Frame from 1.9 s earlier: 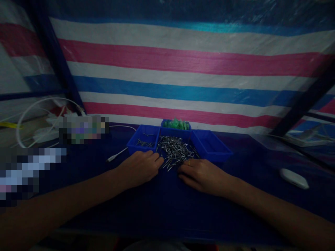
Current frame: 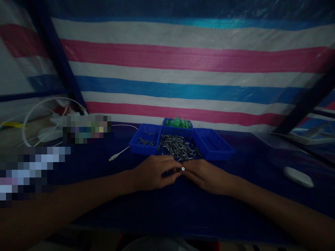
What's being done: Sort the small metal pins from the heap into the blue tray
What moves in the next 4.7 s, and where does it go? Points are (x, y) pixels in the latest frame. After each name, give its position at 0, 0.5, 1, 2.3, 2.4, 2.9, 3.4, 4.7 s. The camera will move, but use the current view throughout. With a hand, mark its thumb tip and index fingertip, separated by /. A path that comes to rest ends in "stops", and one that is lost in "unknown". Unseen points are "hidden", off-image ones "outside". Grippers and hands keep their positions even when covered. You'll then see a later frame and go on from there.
left hand: (179, 175)/(183, 170) (179, 173)/(177, 172) (176, 179)/(175, 179) (173, 173)/(172, 172) (173, 172)/(173, 172) (177, 175)/(180, 174) (177, 171)/(177, 170) (176, 175)/(175, 177)

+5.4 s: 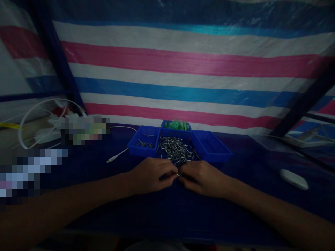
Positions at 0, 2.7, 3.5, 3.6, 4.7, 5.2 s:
left hand: (175, 177)/(175, 177) (156, 163)/(156, 165) (160, 163)/(158, 163) (161, 163)/(159, 164) (161, 164)/(159, 164) (168, 169)/(165, 166)
right hand: (182, 180)/(184, 181) (183, 205)/(176, 200) (169, 138)/(167, 139) (167, 136)/(166, 138) (161, 138)/(161, 133) (179, 164)/(179, 162)

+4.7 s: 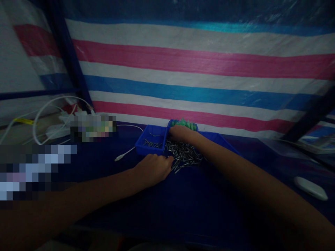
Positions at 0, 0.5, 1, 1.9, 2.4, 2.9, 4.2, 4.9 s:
small metal pin: hidden hidden (186, 171) (189, 170) (188, 179) (189, 172) hidden hidden
left hand: (170, 165)/(168, 165) (179, 171)/(175, 168) (181, 173)/(178, 173) (186, 175)/(185, 172) (187, 186)/(184, 187) (186, 176)/(187, 172) (158, 137)/(151, 137) (166, 165)/(162, 165)
right hand: (169, 138)/(169, 133) (190, 166)/(189, 164) (190, 177)/(190, 181) (194, 173)/(194, 176) (193, 180)/(191, 181) (192, 177)/(191, 179) (191, 131)/(186, 128) (196, 135)/(192, 134)

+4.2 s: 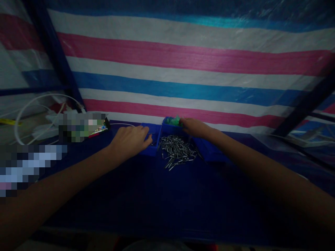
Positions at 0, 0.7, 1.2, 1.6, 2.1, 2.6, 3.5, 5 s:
left hand: (150, 135)/(143, 136) (159, 163)/(155, 164) (156, 163)/(154, 163) (158, 163)/(157, 162) (165, 161)/(161, 160) (167, 162)/(169, 156) (165, 158)/(164, 158) (166, 173)/(164, 170)
right hand: (185, 129)/(180, 126) (189, 132)/(185, 131) (199, 170)/(201, 172) (185, 182)/(183, 177) (181, 183)/(179, 179) (183, 183)/(179, 179) (178, 193)/(169, 179) (185, 176)/(184, 174)

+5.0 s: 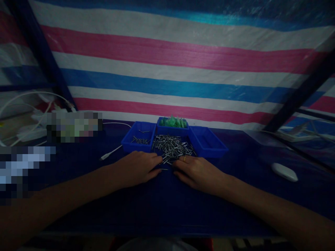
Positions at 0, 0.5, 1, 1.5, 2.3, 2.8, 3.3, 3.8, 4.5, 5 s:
small metal pin: (164, 169) (165, 167) (169, 172) (171, 170) (174, 171) (172, 178) (172, 173) (174, 174) (174, 169) (173, 168)
left hand: (159, 170)/(157, 168) (159, 168)/(157, 169) (165, 174)/(162, 174) (169, 173)/(169, 170) (173, 175)/(175, 172) (169, 183)/(166, 183) (168, 178)/(165, 178) (171, 177)/(171, 178) (169, 172)/(173, 171) (170, 171)/(171, 171)
right hand: (177, 173)/(177, 171) (177, 172)/(175, 169) (176, 179)/(174, 177) (175, 173)/(176, 176) (174, 174)/(175, 178) (178, 178)/(180, 180) (178, 173)/(179, 176) (176, 177)/(176, 180) (175, 174)/(175, 173) (176, 173)/(176, 171)

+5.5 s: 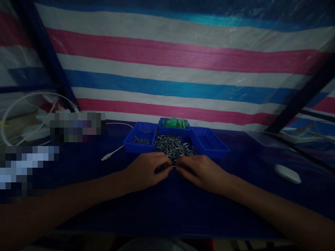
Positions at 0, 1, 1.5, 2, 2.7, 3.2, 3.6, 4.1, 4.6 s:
small metal pin: (174, 167) (174, 173) (176, 172) (145, 131) hidden hidden hidden hidden hidden
left hand: (171, 169)/(170, 169) (171, 175)/(170, 179) (172, 175)/(173, 178) (143, 133)/(140, 133) (154, 157)/(157, 146) (155, 158)/(157, 150) (155, 155)/(155, 153) (151, 156)/(153, 157) (148, 156)/(152, 158)
right hand: (178, 170)/(177, 169) (177, 178)/(175, 176) (180, 176)/(179, 176) (181, 175)/(176, 170) stops

